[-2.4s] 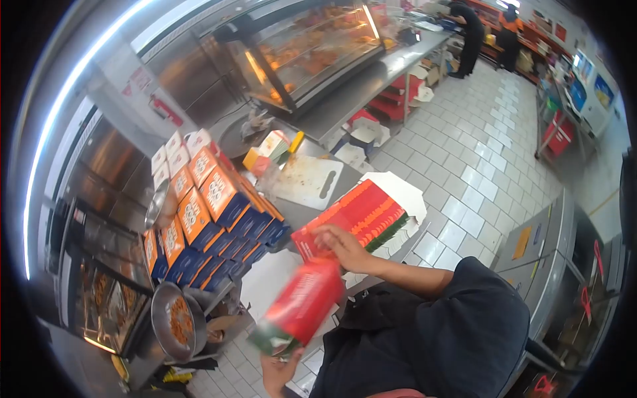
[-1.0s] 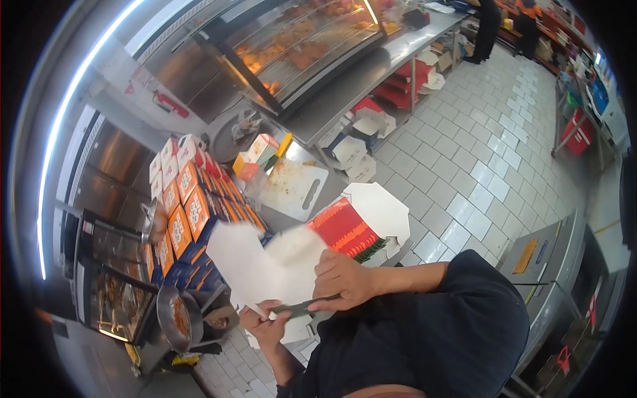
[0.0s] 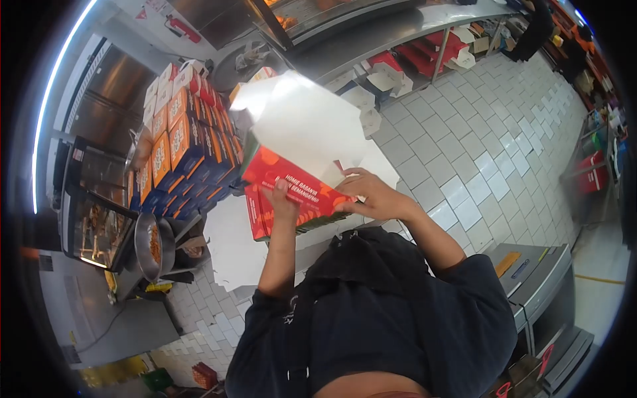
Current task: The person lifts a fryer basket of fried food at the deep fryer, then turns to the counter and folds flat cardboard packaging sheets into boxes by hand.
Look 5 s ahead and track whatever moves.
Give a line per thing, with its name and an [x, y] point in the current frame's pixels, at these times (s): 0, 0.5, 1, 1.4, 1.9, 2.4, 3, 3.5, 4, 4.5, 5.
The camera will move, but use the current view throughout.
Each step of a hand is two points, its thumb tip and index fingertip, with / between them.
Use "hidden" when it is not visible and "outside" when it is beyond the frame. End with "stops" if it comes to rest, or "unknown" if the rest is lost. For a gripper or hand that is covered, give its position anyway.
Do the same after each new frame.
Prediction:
red and green cardboard food box: [299, 154] [363, 170] [365, 175] [368, 179] [359, 175] [361, 175] [371, 176] stops
left hand: [278, 181]/[271, 160] [358, 197]/[328, 158] [353, 209]/[328, 159] unknown
right hand: [341, 213]/[337, 201] [364, 191]/[356, 198] [355, 154]/[347, 141] [355, 161]/[346, 156] [356, 194]/[348, 186] [374, 200]/[367, 189] [358, 219]/[356, 197] [393, 194]/[400, 184] [304, 227]/[304, 213] [267, 267]/[262, 256] [271, 270]/[270, 259]

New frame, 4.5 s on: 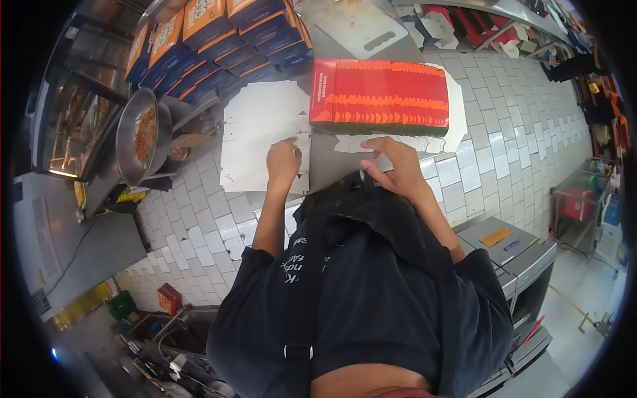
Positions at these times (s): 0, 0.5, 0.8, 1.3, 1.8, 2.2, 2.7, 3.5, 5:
red and green cardboard food box: [265, 134] [269, 127] [240, 130] [275, 97] [349, 64] [371, 85] [315, 27] [336, 61] [443, 91]
flat white cardboard sheet: hidden hidden hidden hidden [286, 93] [303, 96] [357, 104] [306, 99] [311, 102]
left hand: [308, 152]/[288, 137] [282, 151]/[282, 131] [224, 135]/[221, 119] [294, 92]/[294, 77] [367, 70]/[372, 75] [354, 60]/[364, 65] [310, 93]/[322, 65] [364, 111]/[382, 100] [401, 107]/[374, 119]
right hand: [367, 161]/[368, 145] [373, 166]/[372, 152] [317, 196]/[313, 158] [282, 204]/[312, 139] [377, 154]/[385, 116] [402, 140]/[442, 137] [346, 155]/[345, 136] [376, 125]/[382, 87] [496, 116]/[494, 106]

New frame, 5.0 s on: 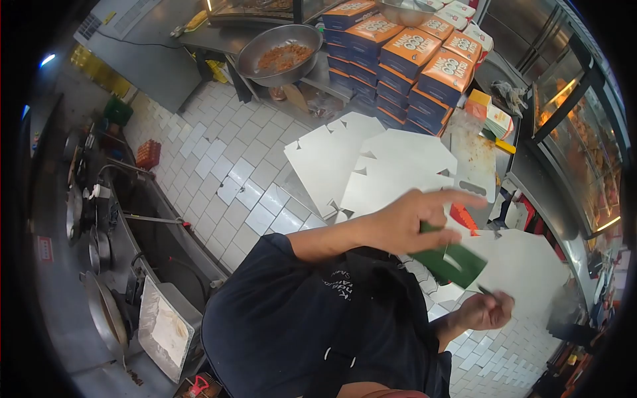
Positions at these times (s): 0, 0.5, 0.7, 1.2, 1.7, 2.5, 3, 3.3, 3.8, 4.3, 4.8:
red and green cardboard food box: [478, 254] [468, 220] [469, 227] [461, 227] [398, 265] [407, 257] [420, 256] [422, 245] [485, 246] [485, 243] [497, 258]
flat white cardboard sheet: [398, 177] [347, 160] stops
left hand: [452, 239]/[434, 230] [457, 267]/[492, 237] [447, 239]/[467, 193] [368, 179]/[348, 143] [367, 291]/[374, 290] [346, 255]/[349, 260] [391, 262]/[439, 209] [455, 218]/[473, 216] [444, 230]/[467, 196] [437, 226]/[437, 211] [459, 267]/[460, 258]
right hand: [489, 293]/[493, 290] [459, 252]/[473, 244] [461, 259]/[475, 264] [496, 271]/[489, 258] [395, 302]/[433, 266] [374, 296]/[392, 290] [420, 273]/[432, 263] [426, 286]/[428, 282] [438, 305]/[445, 307] [472, 309]/[467, 318] [463, 306]/[461, 321]

